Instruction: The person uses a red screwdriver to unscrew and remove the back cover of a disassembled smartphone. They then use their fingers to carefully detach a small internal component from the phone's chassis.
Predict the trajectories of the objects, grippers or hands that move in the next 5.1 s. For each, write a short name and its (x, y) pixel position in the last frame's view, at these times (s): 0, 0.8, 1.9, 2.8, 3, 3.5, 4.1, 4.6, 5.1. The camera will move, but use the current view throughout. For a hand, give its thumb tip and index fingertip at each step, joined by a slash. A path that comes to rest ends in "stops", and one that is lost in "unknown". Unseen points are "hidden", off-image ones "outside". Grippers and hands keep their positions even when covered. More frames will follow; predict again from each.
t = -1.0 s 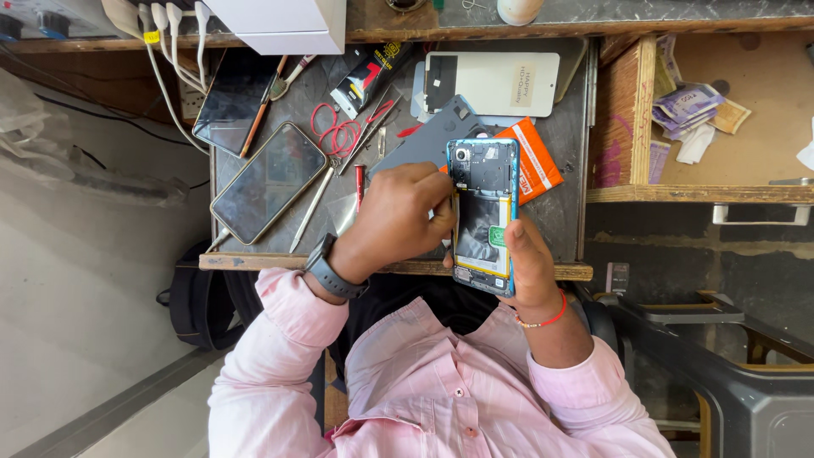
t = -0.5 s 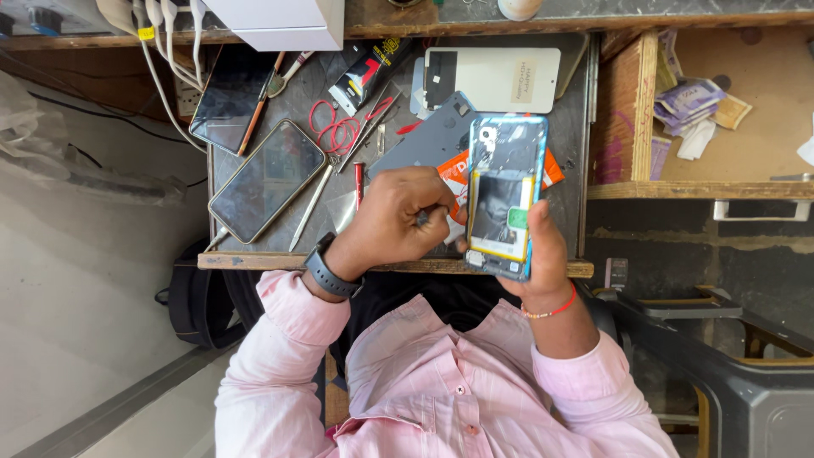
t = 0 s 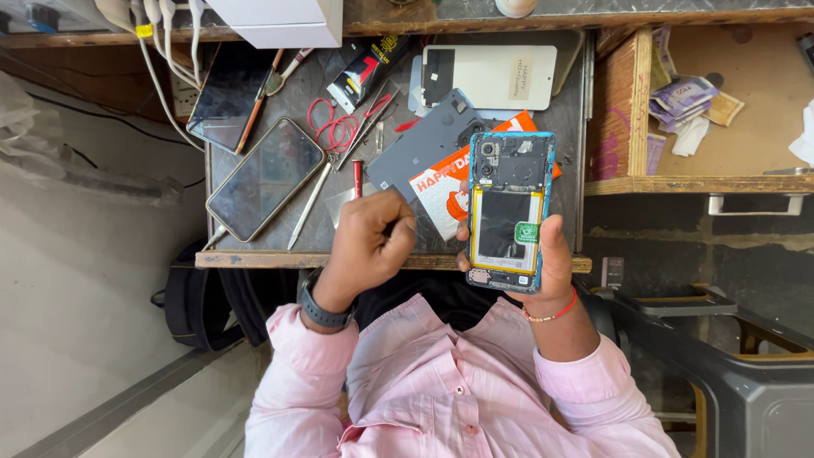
blue smartphone with exposed internals: (509, 211) (498, 221) (496, 223) (473, 219) (486, 222) (513, 208) (533, 208) (500, 228) (477, 228)
left hand: (406, 222)/(401, 227) (448, 239)/(456, 217) (450, 231)/(447, 215) (444, 220)/(432, 222) (452, 213)/(442, 216) (465, 215)/(459, 220) (450, 222)/(447, 213) (462, 212)/(462, 208) (446, 212)/(436, 216)
right hand: (565, 217)/(484, 177) (540, 235)/(472, 189) (524, 255)/(470, 193) (481, 280)/(465, 204) (495, 267)/(472, 201) (545, 233)/(489, 181) (581, 228)/(522, 157) (521, 269)/(489, 207) (493, 269)/(467, 198)

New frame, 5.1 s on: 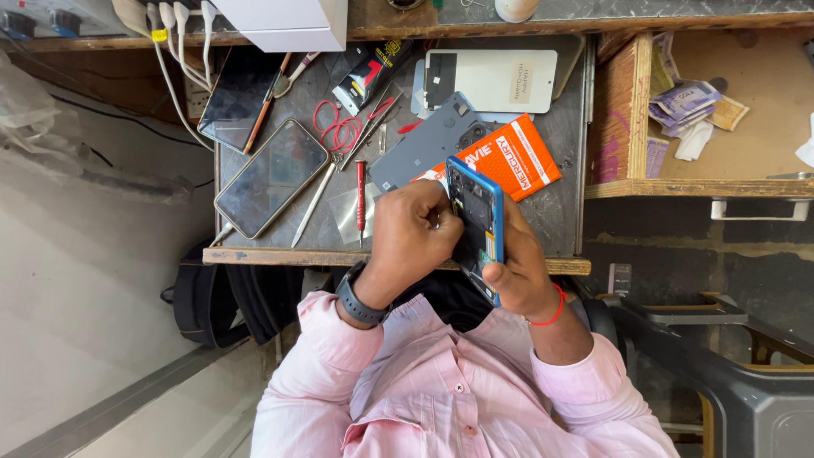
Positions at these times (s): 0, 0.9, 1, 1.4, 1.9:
blue smartphone with exposed internals: (474, 230) (509, 217) (509, 219) (484, 230) (501, 213)
left hand: (445, 214)/(435, 219) (436, 216)/(435, 225) (451, 217)/(450, 219) (449, 217)/(448, 215) (392, 190)/(382, 198)
right hand: (489, 271)/(465, 201) (556, 229)/(487, 181) (558, 232)/(489, 187) (512, 265)/(472, 213) (526, 241)/(479, 188)

